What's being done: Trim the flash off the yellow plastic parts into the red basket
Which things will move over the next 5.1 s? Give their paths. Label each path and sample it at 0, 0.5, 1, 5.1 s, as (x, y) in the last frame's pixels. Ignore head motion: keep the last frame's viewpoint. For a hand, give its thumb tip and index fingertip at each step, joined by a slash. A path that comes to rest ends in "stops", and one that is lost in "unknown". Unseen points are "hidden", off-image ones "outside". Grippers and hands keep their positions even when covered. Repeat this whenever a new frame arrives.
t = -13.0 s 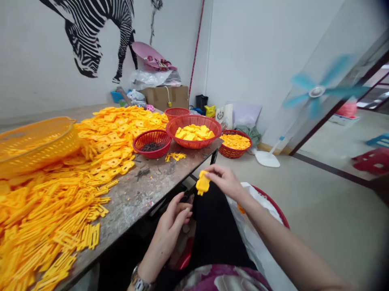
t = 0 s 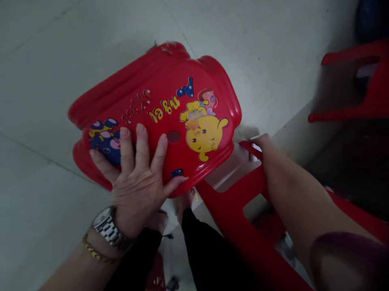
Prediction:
white power bank: hidden (257, 121) outside hidden
left hand: (183, 178)/(166, 136) (187, 175)/(165, 135) (177, 201)/(161, 148) unknown

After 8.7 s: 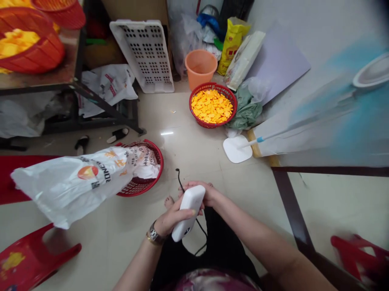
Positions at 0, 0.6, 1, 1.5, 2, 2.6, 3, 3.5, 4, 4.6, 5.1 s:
white power bank: (188, 212) outside (26, 252) (16, 258) outside outside outside outside (16, 279) (57, 255) (67, 257)
black USB cable: (190, 208) (152, 211) (80, 259) outside outside outside outside outside outside outside (71, 281)
left hand: (192, 213)/(200, 202) outside/(114, 269) outside/(26, 226) outside/(4, 238) outside outside outside outside outside (11, 263)/(46, 238) (21, 259)/(60, 234)

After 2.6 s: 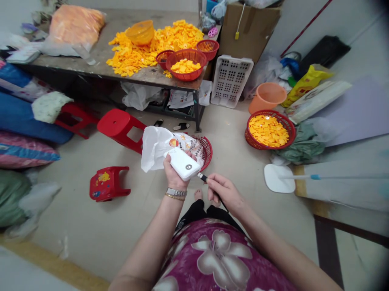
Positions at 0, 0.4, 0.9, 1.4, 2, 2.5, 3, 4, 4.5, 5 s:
white power bank: (184, 163) (187, 166) (192, 167) (195, 169) (196, 171) (198, 175) (197, 177) (198, 177) (202, 174) (203, 170)
black USB cable: (213, 189) (216, 188) (220, 189) (223, 191) (223, 178) (220, 180) (217, 183) (219, 188) (220, 192) (222, 186)
left hand: (171, 154)/(184, 151) (174, 157)/(184, 154) (178, 159)/(189, 156) (183, 160)/(192, 158) (184, 164)/(194, 161) (186, 164)/(197, 162) (187, 165)/(196, 165) (189, 166)/(196, 166) (193, 163)/(204, 162) (195, 158)/(204, 160)
right hand: (207, 179)/(207, 186) (210, 179)/(211, 186) (214, 179)/(215, 186) (218, 181)/(219, 188) (224, 180)/(222, 183) (222, 184)/(222, 189) (223, 187)/(223, 193) (217, 191)/(219, 190) (218, 193)/(221, 200) (220, 188)/(223, 194)

